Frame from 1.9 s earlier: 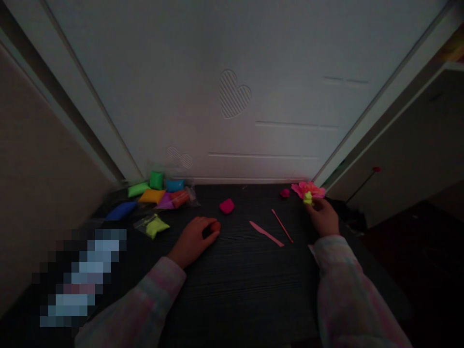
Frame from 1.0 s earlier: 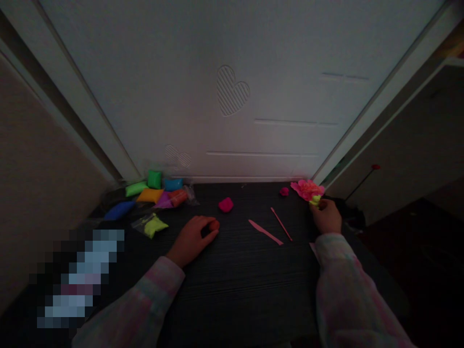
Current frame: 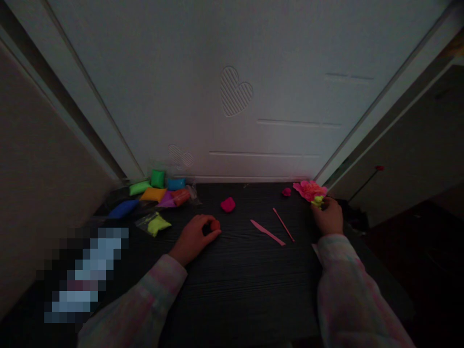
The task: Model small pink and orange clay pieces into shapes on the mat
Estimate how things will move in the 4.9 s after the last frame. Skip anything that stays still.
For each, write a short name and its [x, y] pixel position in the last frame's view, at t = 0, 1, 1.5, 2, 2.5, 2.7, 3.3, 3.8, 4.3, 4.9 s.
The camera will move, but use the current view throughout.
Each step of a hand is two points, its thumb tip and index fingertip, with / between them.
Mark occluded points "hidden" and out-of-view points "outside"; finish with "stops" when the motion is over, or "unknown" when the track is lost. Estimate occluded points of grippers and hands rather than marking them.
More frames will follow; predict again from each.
larger orange clay piece: [215, 225] [207, 220] [209, 254] [216, 337] [217, 332] [222, 331] [220, 273] [214, 225] hidden hidden
left hand: [220, 232]/[217, 225] [215, 224]/[213, 222] [219, 242]/[219, 250] [219, 342]/[232, 311] outside/[233, 328] [234, 345]/[227, 324] [213, 279]/[219, 266] [213, 212]/[219, 216] [197, 207]/[198, 227] [193, 204]/[196, 226]
right hand: [312, 204]/[322, 198] [265, 212]/[264, 201] [217, 238]/[212, 229] [219, 336]/[205, 314] [223, 334]/[213, 326] [223, 334]/[218, 323] [229, 264]/[224, 274] [214, 229]/[215, 224] [229, 212]/[226, 208] [222, 226]/[218, 215]

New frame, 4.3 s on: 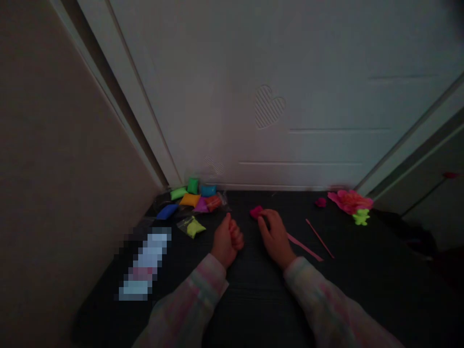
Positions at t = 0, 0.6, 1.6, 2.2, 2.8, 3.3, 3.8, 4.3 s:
larger orange clay piece: hidden hidden hidden hidden [255, 228] [256, 230] [259, 237] [254, 233]
left hand: [230, 213]/[231, 232] [227, 210]/[230, 231] [236, 214]/[239, 234] [233, 213]/[247, 217] [255, 228]/[258, 222] [257, 234]/[260, 233] [259, 238]/[264, 228] [254, 235]/[255, 226]
right hand: [261, 220]/[257, 216] [256, 233]/[251, 223] [255, 240]/[249, 230] [246, 242]/[238, 231] [253, 235]/[251, 222] [254, 237]/[251, 226] [258, 236]/[252, 235] [256, 241]/[254, 230]

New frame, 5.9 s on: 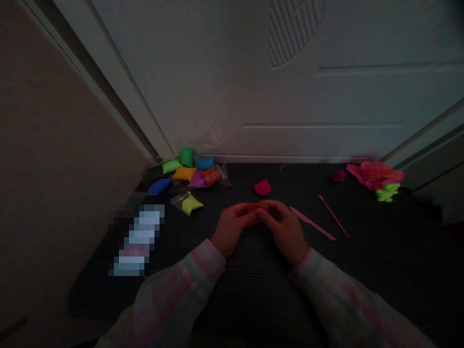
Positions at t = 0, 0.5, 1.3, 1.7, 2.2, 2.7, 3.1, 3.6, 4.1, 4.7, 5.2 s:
larger orange clay piece: [254, 208] [255, 206] [259, 215] [252, 210] [252, 211] [251, 209] [255, 213] [251, 208] [241, 217] [241, 214] [241, 213]
left hand: [260, 212]/[263, 205] [263, 216]/[261, 204] [261, 213]/[263, 211] [256, 209]/[257, 208] [256, 209]/[257, 208] [260, 212]/[258, 203] [258, 210]/[258, 207] [252, 211]/[253, 201] [234, 194]/[254, 200] [233, 193]/[229, 217] [249, 204]/[246, 191]
right hand: [257, 212]/[258, 205] [260, 207]/[257, 207] [259, 209]/[256, 210] [254, 214]/[252, 210] [253, 213]/[252, 215] [258, 210]/[256, 212] [258, 209]/[256, 208] [252, 217]/[253, 203] [247, 227]/[243, 209] [252, 224]/[250, 206] [256, 220]/[252, 206]

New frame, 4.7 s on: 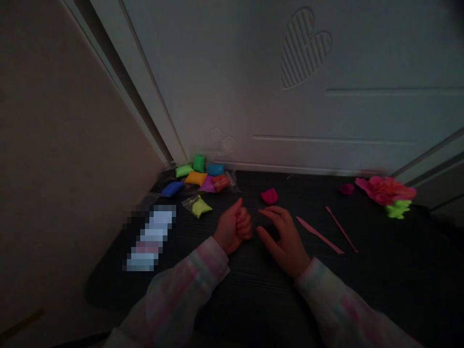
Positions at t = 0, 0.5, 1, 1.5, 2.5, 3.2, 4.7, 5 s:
larger orange clay piece: [249, 220] [249, 218] [246, 215] [244, 212] [248, 218] hidden [246, 217] [246, 217]
left hand: [242, 199]/[238, 222] [258, 211]/[254, 197] [230, 193]/[231, 215] [246, 203]/[245, 196] [245, 199]/[259, 201] [241, 198]/[245, 210] [255, 219]/[248, 228] [256, 219]/[246, 228]
right hand: [260, 230]/[258, 212] [264, 227]/[260, 213] [258, 198]/[260, 187] [259, 197]/[260, 190] [250, 224]/[249, 215] [245, 227]/[239, 224] [258, 227]/[253, 219] [258, 226]/[253, 219]

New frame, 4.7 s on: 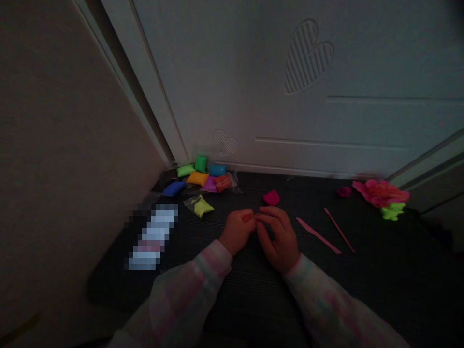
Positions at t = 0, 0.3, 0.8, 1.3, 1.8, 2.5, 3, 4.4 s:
larger orange clay piece: [248, 217] [248, 218] [245, 217] [253, 217] [257, 220] [262, 221] [282, 201] [274, 208]
left hand: [257, 219]/[250, 227] [258, 219]/[248, 227] [258, 210]/[249, 226] [257, 223]/[256, 214] [249, 223]/[257, 224] [257, 221]/[259, 223] [256, 212]/[259, 202] [243, 210]/[245, 205]
right hand: [260, 226]/[255, 219] [260, 225]/[256, 219] [261, 226]/[255, 219] [250, 230]/[252, 215] [257, 226]/[253, 216] [261, 223]/[258, 220] [282, 202]/[282, 193] [271, 211]/[272, 201]

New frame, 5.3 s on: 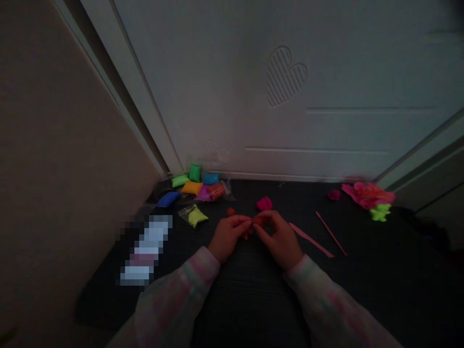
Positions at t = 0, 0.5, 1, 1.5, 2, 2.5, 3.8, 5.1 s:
left hand: [253, 223]/[255, 224] [256, 227]/[256, 219] [252, 224]/[254, 215] [250, 222]/[248, 208] [252, 224]/[248, 212] [252, 223]/[240, 200] [252, 221]/[254, 220] [256, 228]/[255, 220]
right hand: [256, 226]/[258, 218] [255, 231]/[248, 223] [256, 231]/[251, 216] [255, 226]/[251, 218] [253, 230]/[249, 223] [252, 230]/[251, 219] [254, 225]/[253, 228] [255, 224]/[250, 226]

